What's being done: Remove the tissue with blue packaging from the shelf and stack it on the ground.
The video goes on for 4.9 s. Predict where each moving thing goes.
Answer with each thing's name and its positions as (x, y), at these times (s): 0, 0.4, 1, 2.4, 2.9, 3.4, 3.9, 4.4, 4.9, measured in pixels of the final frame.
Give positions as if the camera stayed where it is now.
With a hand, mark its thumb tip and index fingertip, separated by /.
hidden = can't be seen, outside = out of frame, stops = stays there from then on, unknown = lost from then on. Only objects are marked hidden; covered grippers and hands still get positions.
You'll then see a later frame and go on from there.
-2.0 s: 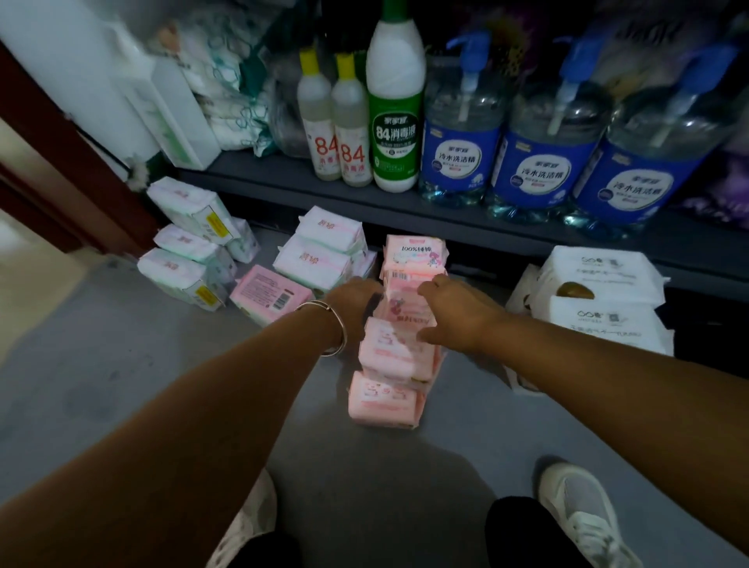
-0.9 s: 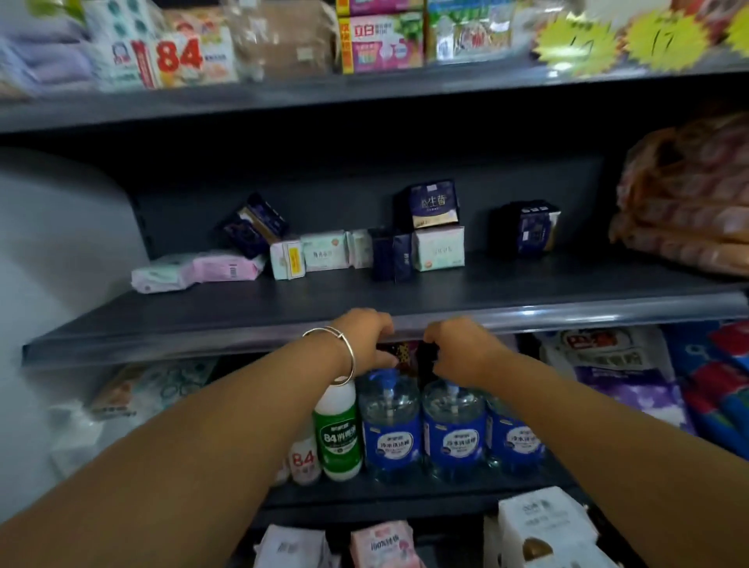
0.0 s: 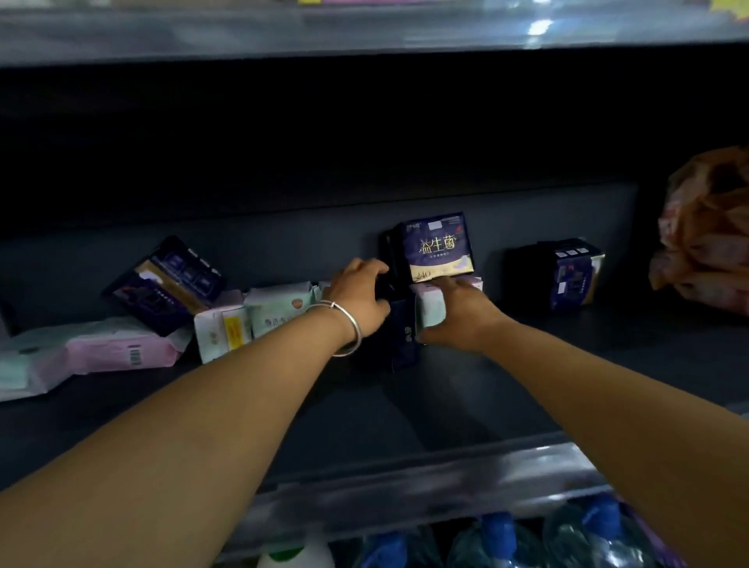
dark blue tissue pack: (435, 248) (435, 248) (436, 252) (460, 275) (692, 396) outside outside outside outside
dark blue tissue pack: (396, 331) (381, 339) (473, 328) (588, 320) hidden hidden hidden outside outside
left hand: (382, 300)/(385, 266) (371, 269)/(375, 256) (424, 263)/(406, 228) (484, 307)/(431, 269) outside/(606, 347) outside outside outside outside
right hand: (414, 338)/(428, 281) (349, 326)/(390, 289) (460, 318)/(477, 292) (546, 328)/(595, 284) outside unknown

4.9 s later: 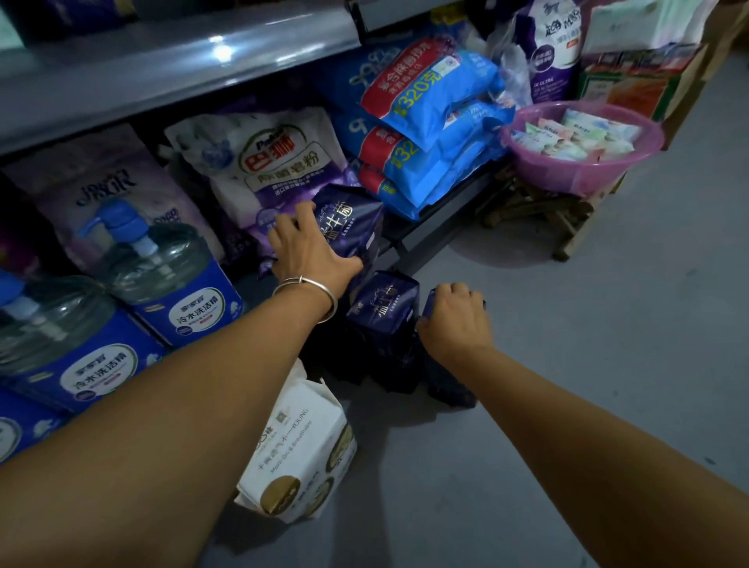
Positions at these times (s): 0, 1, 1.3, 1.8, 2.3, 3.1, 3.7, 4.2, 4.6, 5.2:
dark blue tissue pack: (345, 224) (344, 257) (351, 268) (359, 272) (363, 283) (364, 293) (321, 322) hidden hidden hidden
dark blue tissue pack: (447, 328) (425, 314) (425, 314) (425, 314) (425, 314) (462, 335) (443, 351) hidden hidden hidden
left hand: (356, 257)/(313, 207) (351, 286)/(318, 240) (361, 301)/(335, 245) (364, 307)/(344, 256) (364, 323)/(350, 269) (361, 334)/(367, 280) (300, 295)/(302, 255) outside unknown
right hand: (425, 311)/(439, 293) (379, 331)/(374, 325) (378, 336)/(380, 323) (390, 335)/(385, 323) (392, 343)/(386, 336) (405, 326)/(435, 298) (320, 286)/(315, 252) outside unknown

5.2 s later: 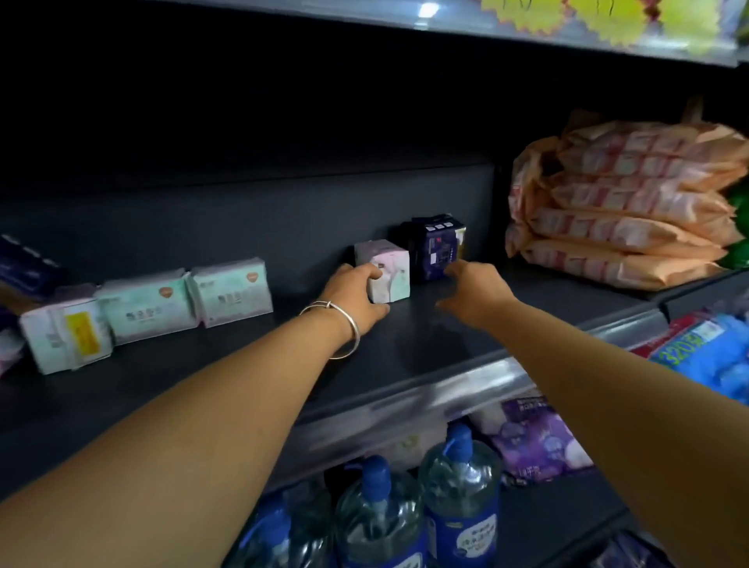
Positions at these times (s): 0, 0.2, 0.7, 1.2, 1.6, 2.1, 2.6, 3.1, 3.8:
dark blue tissue pack: (435, 247) (435, 247) (431, 246) (433, 248) (395, 249) (204, 312) (116, 328) (116, 333) (121, 334)
dark blue tissue pack: (21, 275) (21, 275) (21, 275) (21, 275) (21, 275) (21, 275) (45, 265) (53, 275) (49, 282)
left hand: (388, 307)/(380, 272) (403, 285)/(395, 254) (406, 269)/(399, 246) (397, 268)/(386, 239) (360, 266)/(341, 226) (104, 313)/(89, 275) outside outside outside
right hand: (441, 301)/(447, 277) (429, 283)/(442, 256) (411, 246)/(432, 213) (418, 248)/(436, 214) (368, 235)/(398, 194) (139, 288)/(189, 248) (56, 303)/(112, 268) (41, 321)/(107, 271) (49, 329)/(105, 274)

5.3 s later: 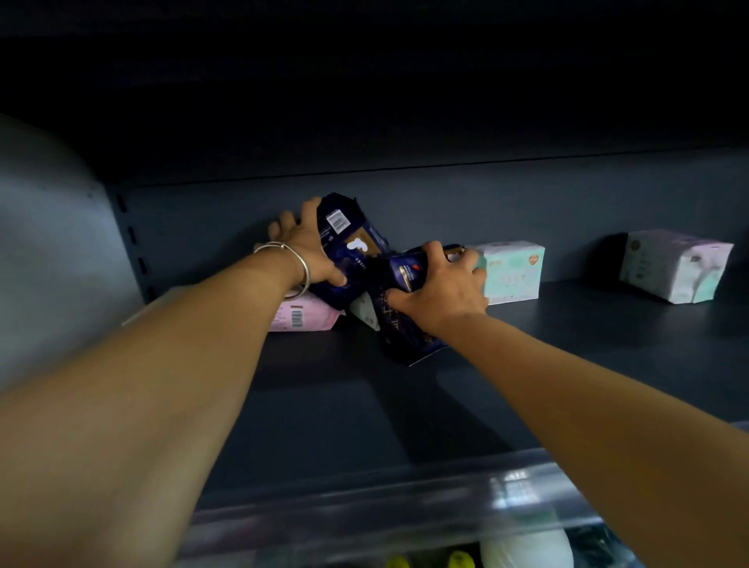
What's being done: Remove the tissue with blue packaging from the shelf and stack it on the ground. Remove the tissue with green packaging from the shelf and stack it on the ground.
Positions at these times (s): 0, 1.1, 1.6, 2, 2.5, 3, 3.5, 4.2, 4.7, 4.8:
dark blue tissue pack: (415, 305) hidden hidden hidden hidden outside outside outside hidden hidden
dark blue tissue pack: (339, 249) outside outside outside outside outside outside outside hidden hidden
left hand: (346, 281)/(316, 201) outside outside outside outside outside outside outside outside (740, 308)/(701, 274)

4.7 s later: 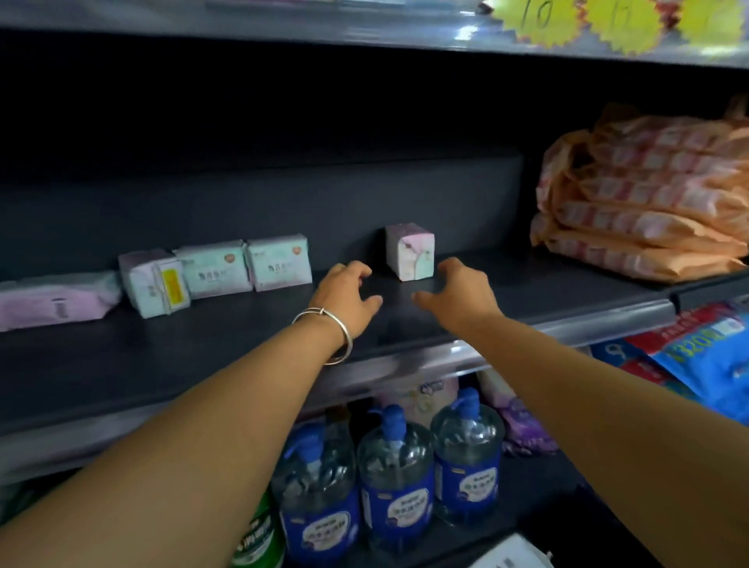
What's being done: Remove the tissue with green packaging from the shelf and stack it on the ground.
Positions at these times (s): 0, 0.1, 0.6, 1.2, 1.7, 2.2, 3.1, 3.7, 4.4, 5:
green and pink tissue pack: (410, 252) (410, 252) (404, 252) (338, 257) (338, 265) (345, 266) (347, 311) outside outside outside
green and pink tissue pack: (279, 262) (279, 262) (279, 262) (285, 261) (289, 262) (293, 264) (216, 358) outside outside outside
left hand: (379, 296)/(369, 270) (370, 283)/(360, 260) (327, 262)/(320, 243) (286, 265)/(280, 230) (274, 270)/(270, 243) (285, 284)/(270, 248) (209, 378)/(200, 350) outside outside outside
right hand: (414, 292)/(440, 270) (402, 285)/(432, 263) (379, 249)/(421, 227) (333, 252)/(357, 228) (334, 258)/(357, 235) (340, 265)/(373, 241) (338, 294)/(372, 281) outside/(370, 553) outside outside

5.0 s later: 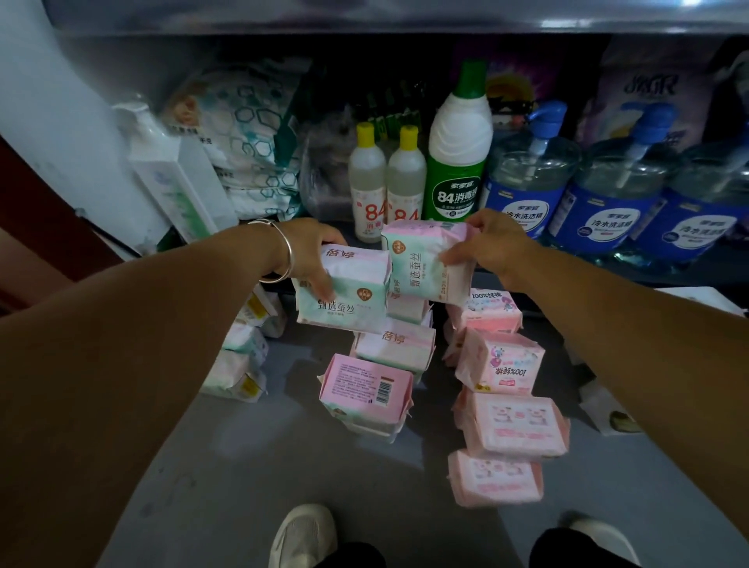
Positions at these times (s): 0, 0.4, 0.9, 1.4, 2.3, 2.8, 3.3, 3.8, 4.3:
green and pink tissue pack: (427, 261) (429, 247) (407, 245) (394, 242) (399, 270) (384, 370) (328, 506) (366, 487) (375, 499)
green and pink tissue pack: (344, 288) (357, 289) (377, 301) (388, 304) (394, 347) (387, 479) outside (362, 551) outside
left hand: (332, 302)/(349, 258) (343, 301)/(363, 253) (361, 317)/(377, 264) (375, 320)/(378, 267) (370, 350)/(376, 285) (344, 466)/(341, 379) outside/(305, 498) (339, 563)/(333, 496) (337, 482)/(330, 433)
right hand: (439, 262)/(453, 233) (440, 250)/(461, 217) (425, 260)/(440, 224) (413, 263)/(424, 232) (417, 287)/(428, 250) (392, 368)/(406, 318) (344, 494)/(356, 437) (389, 502)/(391, 453) (404, 410)/(394, 389)

